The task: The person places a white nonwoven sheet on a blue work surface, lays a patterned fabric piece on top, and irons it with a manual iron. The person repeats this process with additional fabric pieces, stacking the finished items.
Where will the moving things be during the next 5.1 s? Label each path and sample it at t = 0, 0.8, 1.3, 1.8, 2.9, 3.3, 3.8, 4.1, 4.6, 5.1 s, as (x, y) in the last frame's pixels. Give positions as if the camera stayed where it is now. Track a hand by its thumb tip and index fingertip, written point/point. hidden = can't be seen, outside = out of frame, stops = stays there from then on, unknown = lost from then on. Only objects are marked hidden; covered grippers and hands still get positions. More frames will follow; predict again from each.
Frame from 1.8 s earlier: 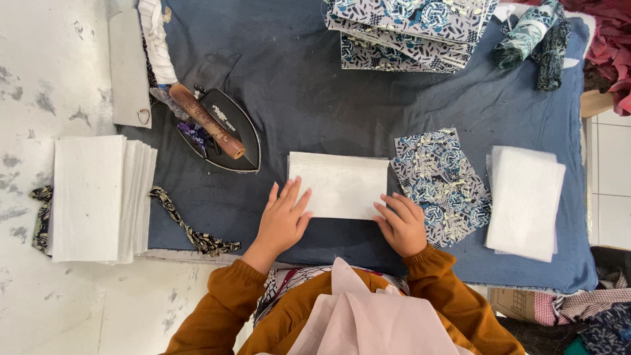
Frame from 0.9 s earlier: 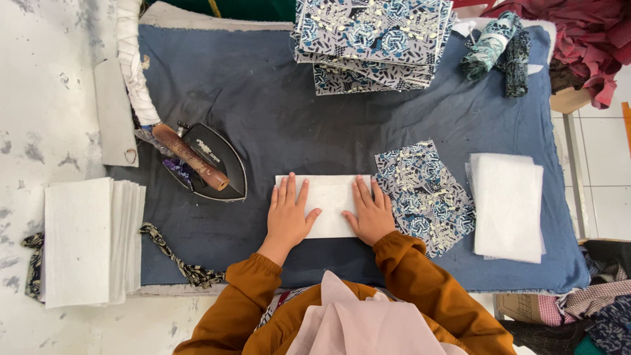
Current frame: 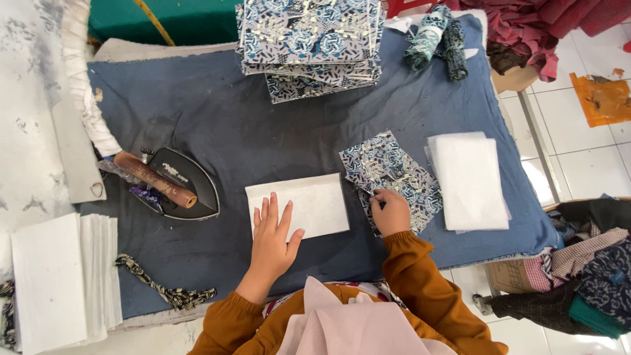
blue-gray patterned fabric piece: (392, 189) (372, 211) (334, 246) (303, 251) (307, 299) (297, 292) (302, 272) (300, 270) (297, 270) (296, 281)
left hand: (302, 231)/(290, 204) (346, 212)/(351, 215) (318, 228)/(340, 210) (243, 231)/(276, 188) (256, 285)/(251, 276) (246, 292)/(239, 281) (238, 258)/(250, 250) (240, 261)/(248, 247) (241, 264)/(249, 248) (233, 279)/(242, 269)
right hand: (373, 199)/(377, 199) (384, 230)/(379, 216) (395, 227)/(405, 197) (369, 242)/(353, 223) (386, 254)/(387, 250) (389, 253)/(382, 252) (383, 244)/(366, 220) (386, 248)/(367, 222) (364, 256)/(356, 224) (376, 250)/(380, 260)

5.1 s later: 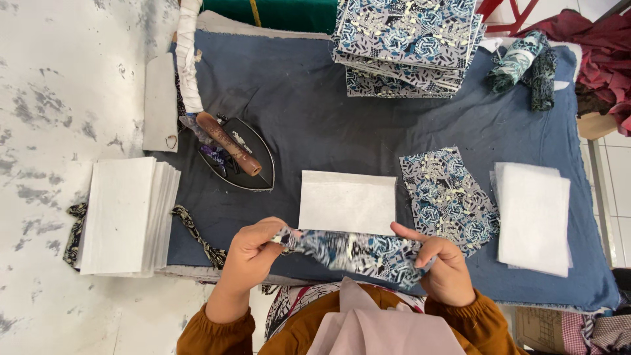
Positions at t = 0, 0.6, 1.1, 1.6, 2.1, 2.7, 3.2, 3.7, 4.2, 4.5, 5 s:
blue-gray patterned fabric piece: (355, 254) (355, 259) (356, 267) (355, 243) (358, 245) (353, 248) (353, 241) (355, 249) stops
left hand: (282, 245)/(294, 236) (284, 257)/(295, 247) (288, 260)/(294, 249) (279, 227)/(295, 229) (278, 235)/(294, 223) (291, 232)/(265, 191) (335, 242)/(348, 230) (316, 221)/(346, 222) (293, 216)/(330, 207) (289, 214)/(322, 220) (293, 215)/(328, 218)
right hand: (419, 255)/(423, 264) (435, 257)/(439, 269) (431, 265)/(439, 271) (434, 241)/(425, 235) (436, 249)/(425, 232) (424, 247)/(412, 233) (371, 270)/(354, 257) (409, 243)/(370, 231) (418, 245)/(391, 230) (425, 241)/(395, 234) (430, 240)/(398, 234)

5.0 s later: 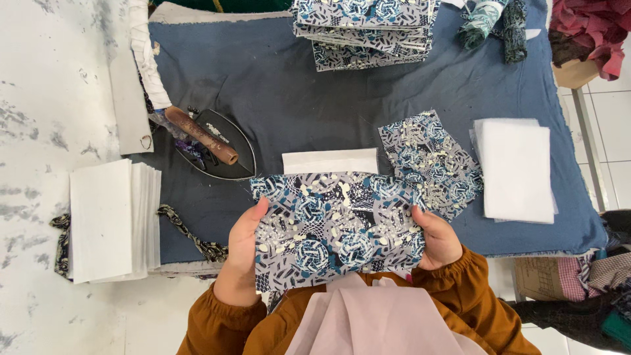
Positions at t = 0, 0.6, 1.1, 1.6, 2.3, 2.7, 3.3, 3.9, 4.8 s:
blue-gray patterned fabric piece: (337, 227) (330, 216) (357, 201) (357, 227) (334, 222) (330, 177) (332, 181) stops
left hand: (268, 198)/(305, 196) (267, 201)/(301, 200) (322, 255)/(341, 184) (300, 193)/(334, 176) (295, 208)/(292, 194) (294, 172)/(292, 162) (293, 177)/(287, 157) (294, 174)/(282, 157) (324, 180)/(317, 157)
right hand: (413, 205)/(381, 204) (408, 201)/(422, 170) (381, 209)/(350, 197) (384, 206)/(355, 205) (367, 212)/(365, 209) (363, 167)/(375, 165) (370, 167)/(378, 165) (365, 175)/(378, 164) (345, 183)/(340, 161)

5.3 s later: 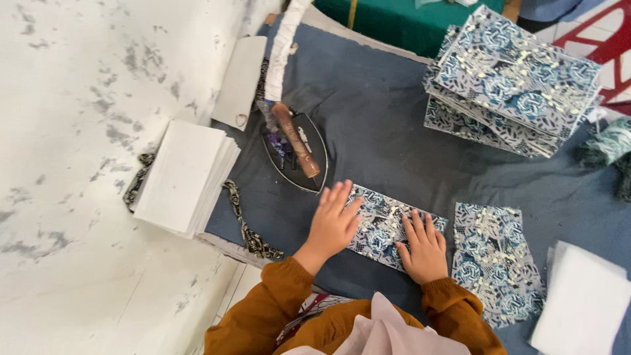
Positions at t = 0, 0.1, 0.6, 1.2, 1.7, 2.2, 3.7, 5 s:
white nonwoven sheet: (179, 176) (179, 176) (166, 170) (353, 224) (380, 229) (386, 224) stops
thin translucent adhesive sheet: (580, 304) (580, 304) (580, 304) (580, 304) (580, 304) (580, 304) (575, 298) (521, 280)
left hand: (356, 213)/(355, 193) (299, 197)/(293, 178) (175, 197)/(162, 184) (305, 246)/(330, 227) (350, 210)/(341, 188) (359, 204)/(352, 180) (403, 218)/(400, 198) outside/(508, 282)
right hand: (398, 242)/(405, 216) (398, 243)/(405, 217) (396, 241)/(407, 214) (416, 234)/(391, 227) (415, 250)/(428, 245) (420, 245)/(433, 244) (545, 289)/(551, 301) (518, 293)/(518, 291)

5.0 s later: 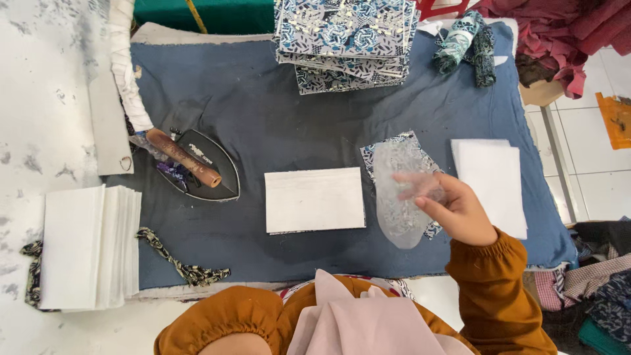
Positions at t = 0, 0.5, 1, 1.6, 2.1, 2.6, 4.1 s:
thin translucent adhesive sheet: (404, 192) (342, 232) (314, 201) (315, 198) stops
blue-gray patterned fabric piece: (404, 177) (404, 177) (404, 177) (404, 177) (404, 177) (408, 174) (328, 235)
left hand: (345, 314)/(327, 209) (308, 226)/(306, 222) (281, 188)/(278, 188) (279, 185)/(273, 188) (278, 198)/(266, 187) (289, 205)/(283, 197) (298, 233)/(299, 231)
right hand: (418, 203)/(417, 201) (361, 237)/(357, 226) (349, 185)/(359, 176) (356, 182)/(369, 172) (381, 189)/(390, 180) (379, 175)/(383, 176) (387, 234)/(387, 228)

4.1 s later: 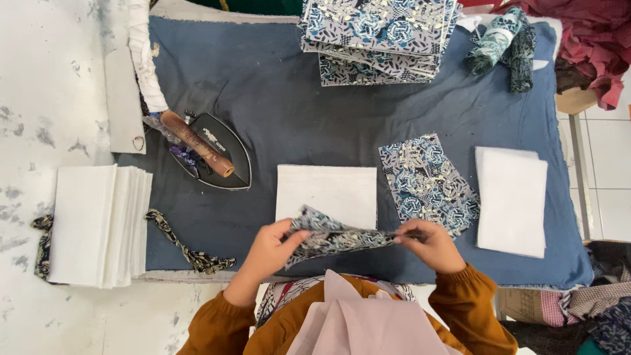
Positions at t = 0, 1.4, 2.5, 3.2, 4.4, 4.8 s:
iron with wooden handle: (207, 150) (207, 150) (205, 147) (248, 167) (287, 210) (242, 227)
blue-gray patterned fabric piece: (337, 238) (325, 196) stops
left hand: (306, 233)/(308, 231) (284, 184)/(273, 176) (196, 148)/(207, 134) (250, 158)/(245, 140) (296, 220)/(298, 218) (238, 257)/(244, 231)
right hand: (397, 240)/(398, 234) (367, 184)/(380, 169) (329, 208)/(335, 176) (337, 202)/(344, 171) (370, 214)/(359, 177) (368, 204)/(368, 170)

